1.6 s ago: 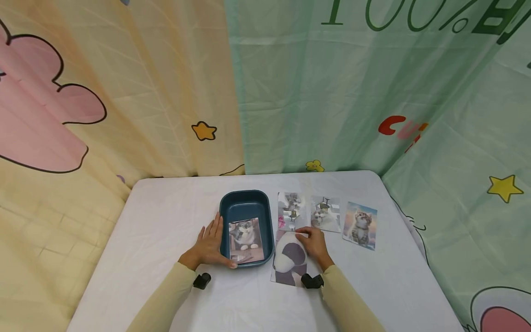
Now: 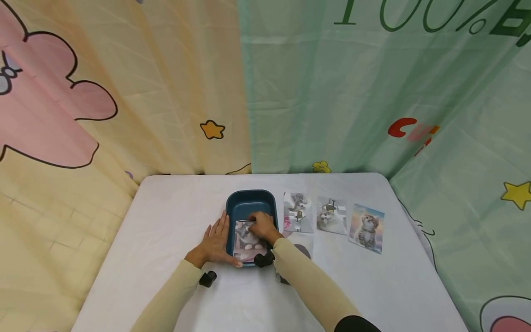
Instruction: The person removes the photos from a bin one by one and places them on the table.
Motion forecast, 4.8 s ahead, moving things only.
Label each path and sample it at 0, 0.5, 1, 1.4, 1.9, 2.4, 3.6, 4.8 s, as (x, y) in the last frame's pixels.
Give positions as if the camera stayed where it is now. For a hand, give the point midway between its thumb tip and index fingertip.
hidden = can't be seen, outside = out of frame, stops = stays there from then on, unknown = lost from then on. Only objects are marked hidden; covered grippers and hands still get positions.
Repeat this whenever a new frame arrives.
gray and white kitten photo with pinkish-brown background: (250, 242) (249, 241) (250, 242) (250, 242) (259, 227) (297, 227) (334, 259) (332, 257)
right hand: (246, 225) (244, 225) (246, 225) (248, 224) (265, 210) (305, 207) (339, 240) (256, 218)

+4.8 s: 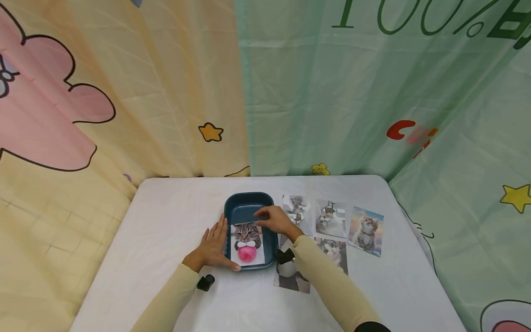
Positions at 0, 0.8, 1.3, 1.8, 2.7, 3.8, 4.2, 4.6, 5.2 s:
tabby cat with pink bubble photo: (247, 244) (248, 247) (247, 244) (247, 239) (264, 225) (358, 259) (369, 275) stops
right hand: (254, 221) (240, 228) (239, 227) (241, 222) (270, 207) (365, 238) (374, 257) (373, 260) (357, 230)

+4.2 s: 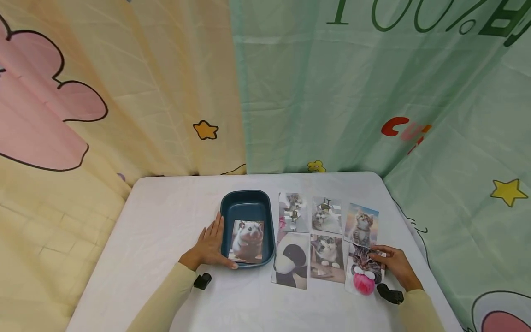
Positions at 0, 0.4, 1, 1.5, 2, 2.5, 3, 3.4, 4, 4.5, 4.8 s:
chubby white hamster photo: (246, 241) (246, 241) (246, 241) (246, 241) (246, 241) (245, 242) (243, 243) (241, 243) (249, 238) (262, 229) (276, 231)
right hand: (369, 253) (368, 255) (353, 227) (282, 211) (243, 218) (240, 224) (239, 228) (237, 225) (247, 217) (269, 211) (283, 211)

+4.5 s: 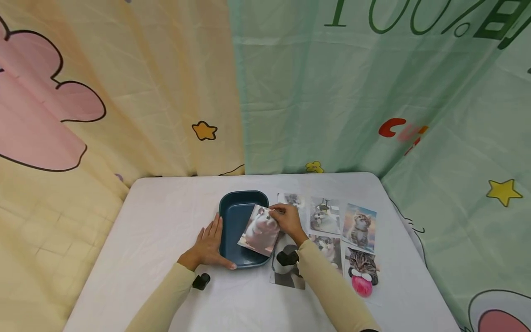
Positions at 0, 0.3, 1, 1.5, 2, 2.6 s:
chubby white hamster photo: (261, 230) (274, 231) (342, 242) (389, 265) (396, 269) (403, 274)
right hand: (267, 211) (281, 212) (348, 225) (396, 247) unknown

